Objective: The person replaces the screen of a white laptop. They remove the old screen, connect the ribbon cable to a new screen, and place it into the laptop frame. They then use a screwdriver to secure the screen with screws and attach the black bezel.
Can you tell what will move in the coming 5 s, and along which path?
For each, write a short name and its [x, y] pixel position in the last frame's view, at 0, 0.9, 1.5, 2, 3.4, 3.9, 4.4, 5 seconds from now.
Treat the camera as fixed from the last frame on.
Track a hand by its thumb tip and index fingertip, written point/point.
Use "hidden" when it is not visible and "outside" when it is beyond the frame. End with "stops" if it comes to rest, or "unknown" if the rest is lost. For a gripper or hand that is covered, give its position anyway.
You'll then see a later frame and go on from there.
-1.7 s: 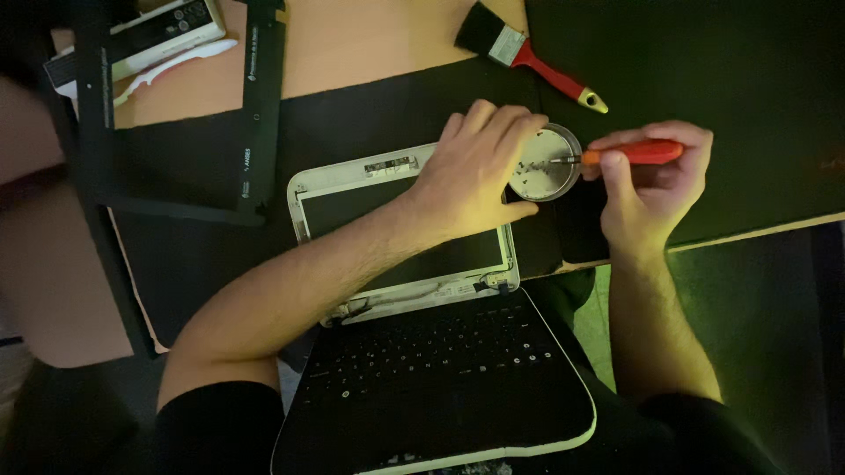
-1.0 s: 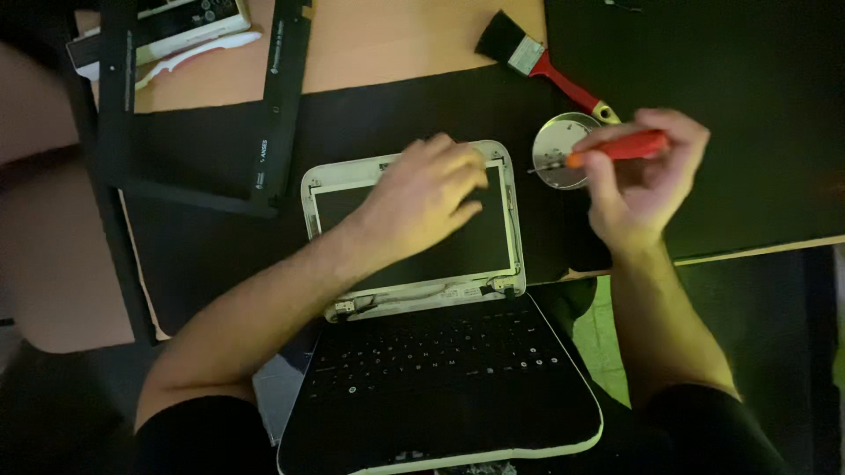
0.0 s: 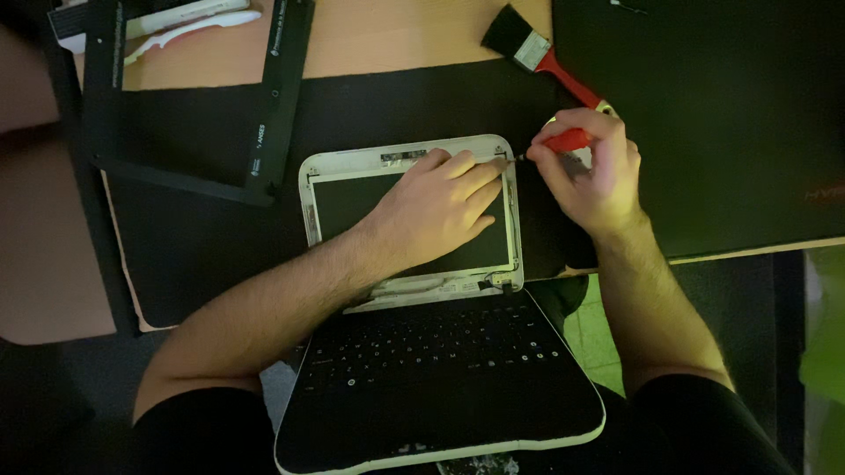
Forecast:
orange-red screwdriver: [557, 144] [529, 157] [526, 157] [524, 157] [603, 142] [638, 162] [617, 165] [592, 190]
left hand: [499, 219]/[502, 181] [499, 225]/[501, 182] [495, 219]/[498, 180] [499, 222]/[498, 179] [496, 226]/[502, 182] [500, 225]/[513, 184] [500, 224]/[513, 184] [463, 212]/[461, 182]
right hand: [528, 144]/[561, 117] [530, 160]/[551, 152] [512, 154]/[550, 142] [521, 158]/[542, 152] [569, 152]/[579, 140] [611, 161]/[625, 149] [589, 162]/[608, 151] [588, 195]/[615, 184]

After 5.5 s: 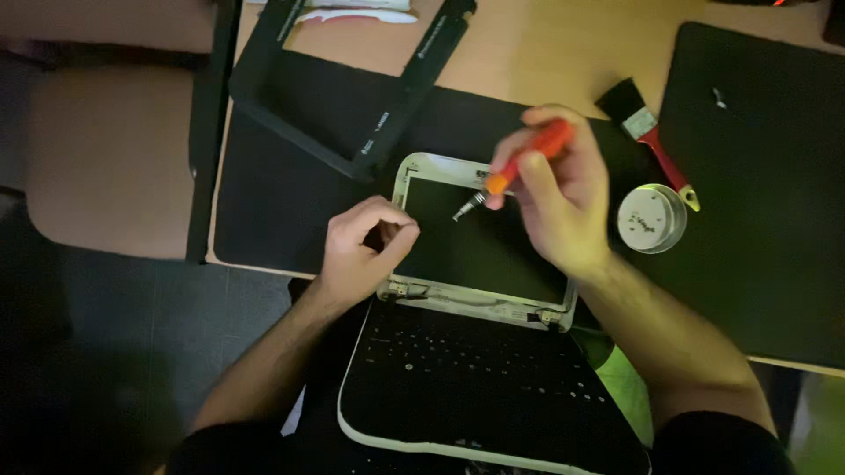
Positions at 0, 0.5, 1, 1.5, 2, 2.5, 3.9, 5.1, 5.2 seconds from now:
orange-red screwdriver: [520, 162] [482, 174] [482, 179] [483, 191] [484, 199] [487, 202] [405, 239] hidden hidden
tiny screw: [456, 218] [430, 214] [428, 216] [429, 222] [429, 224] [429, 223] hidden hidden hidden
left hand: [418, 220]/[417, 226] [437, 222]/[429, 214] [427, 217]/[426, 219] [429, 217]/[425, 222] [434, 219]/[425, 221] [434, 219]/[426, 220] [367, 271]/[362, 262] [376, 280]/[371, 258] [378, 278]/[371, 259]
right hand: [530, 154]/[535, 122] [472, 175]/[490, 149] [464, 187]/[483, 155] [460, 199]/[489, 170] [457, 207]/[486, 179] [457, 209]/[487, 182] [383, 256]/[390, 216] [382, 293]/[372, 294] [398, 285]/[387, 293]

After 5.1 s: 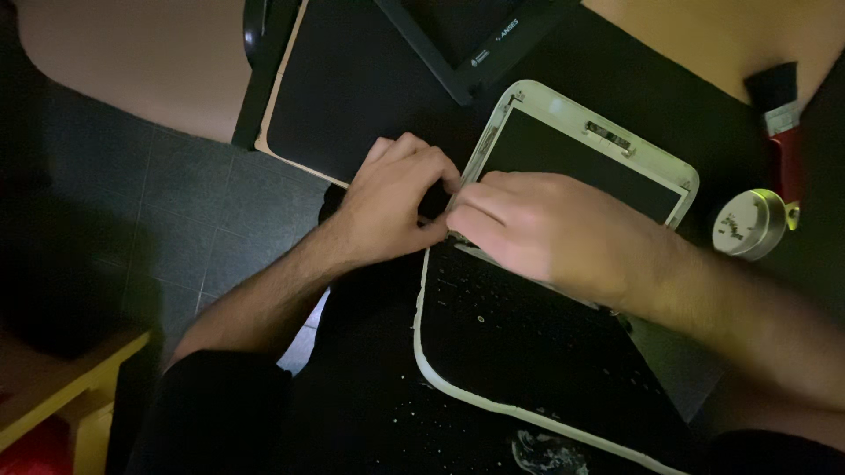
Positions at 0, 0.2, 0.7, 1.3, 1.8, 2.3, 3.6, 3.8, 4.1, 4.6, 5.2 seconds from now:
right hand: [479, 236]/[469, 235] [493, 231]/[481, 237] [495, 220]/[479, 228] [484, 206]/[481, 230] [490, 209]/[476, 228] [495, 215]/[478, 235] [480, 220]/[466, 212] [496, 206]/[482, 226] [488, 203]/[477, 223] [477, 218]/[469, 219] [462, 216]/[458, 221]

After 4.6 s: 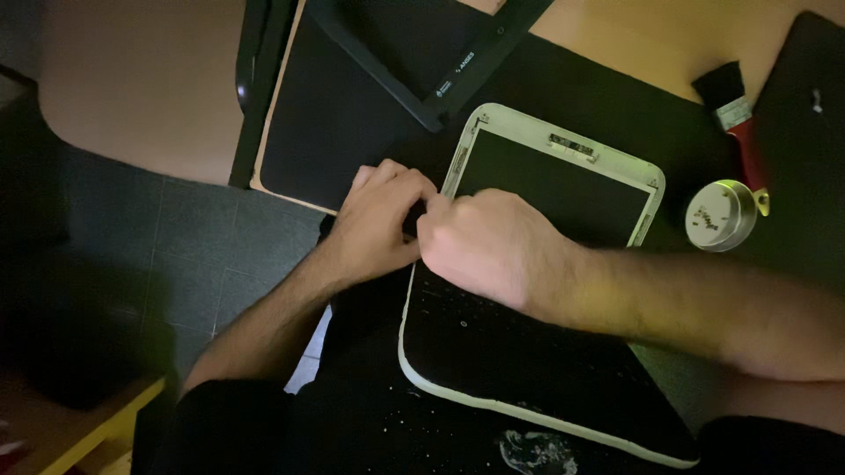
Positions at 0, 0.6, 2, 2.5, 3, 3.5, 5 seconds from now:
orange-red screwdriver: hidden hidden hidden [559, 256] [740, 298] [803, 255] [792, 246]
left hand: [435, 233]/[432, 207] [432, 236]/[429, 210] [435, 235]/[432, 210] [435, 227]/[433, 210] [436, 207]/[443, 196] [520, 169]/[513, 163] [523, 177]/[511, 173]
right hand: [453, 231]/[445, 232] [437, 230]/[434, 235] [430, 225]/[443, 235] [537, 259]/[540, 253] [724, 283]/[719, 288] [797, 236]/[804, 243] [768, 224]/[787, 234]

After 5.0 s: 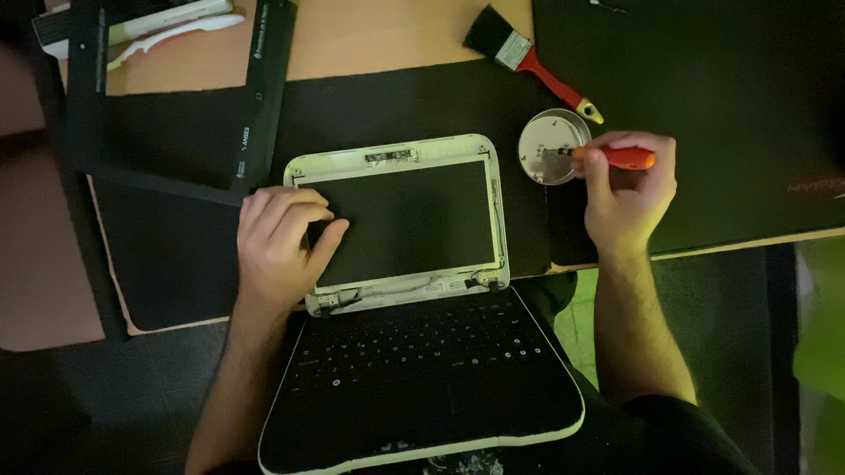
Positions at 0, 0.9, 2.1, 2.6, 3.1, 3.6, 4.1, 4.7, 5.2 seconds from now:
orange-red screwdriver: [611, 157] [624, 159] [407, 95] [409, 96] [414, 92] [400, 105] [411, 95] stops
tiny screw: hidden [546, 152] [355, 127] stops
left hand: [347, 214]/[330, 217] [342, 215]/[324, 221] [342, 137]/[345, 93] [360, 133]/[352, 91] [355, 134]/[345, 90] [333, 130]/[332, 88] [329, 134]/[334, 93] [357, 139]/[338, 97] [358, 141]/[340, 100]
right hand: [577, 149]/[606, 146] [606, 147]/[626, 146] [402, 100]/[401, 76] [402, 104]/[402, 75] [408, 97]/[407, 73] [395, 109]/[393, 84] [402, 98]/[407, 75] stops

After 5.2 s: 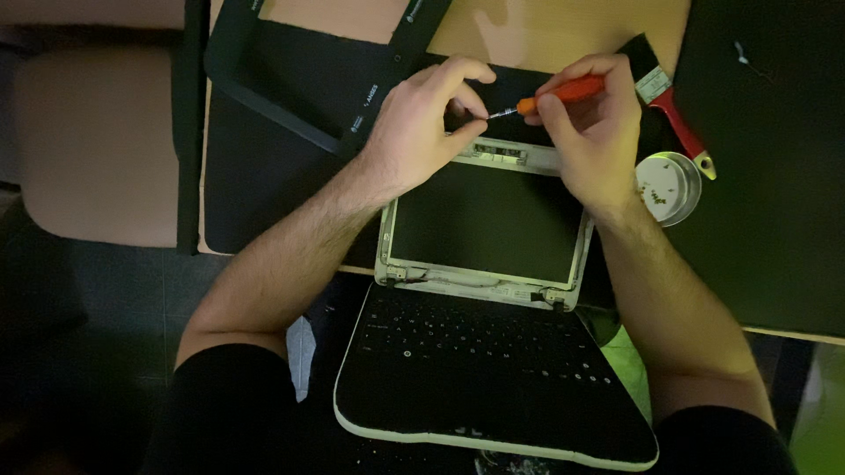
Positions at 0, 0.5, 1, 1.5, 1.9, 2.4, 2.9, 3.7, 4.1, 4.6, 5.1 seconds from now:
orange-red screwdriver: [557, 96] [569, 93] [579, 94] [588, 103] [595, 110] [594, 111] [435, 109] [416, 120] [414, 119] [391, 144] hidden
tiny screw: [487, 117] [492, 115] [496, 109] [502, 112] [505, 113] [504, 115] [393, 149] hidden hidden hidden hidden
left hand: [481, 128]/[489, 84] [492, 121]/[484, 79] [498, 118]/[479, 77] [500, 114]/[479, 76] [504, 122]/[484, 79] [491, 127]/[476, 73] [403, 209]/[392, 198] [409, 213]/[391, 191] [415, 215]/[391, 180] stops
right hand: [544, 95]/[565, 75] [556, 89]/[585, 73] [565, 90]/[596, 76] [566, 102]/[611, 82] [571, 109]/[616, 93] [571, 111]/[615, 94] [415, 123]/[421, 74] [400, 134]/[399, 89] [396, 137]/[396, 95] [390, 142]/[396, 150] [418, 139]/[430, 159]

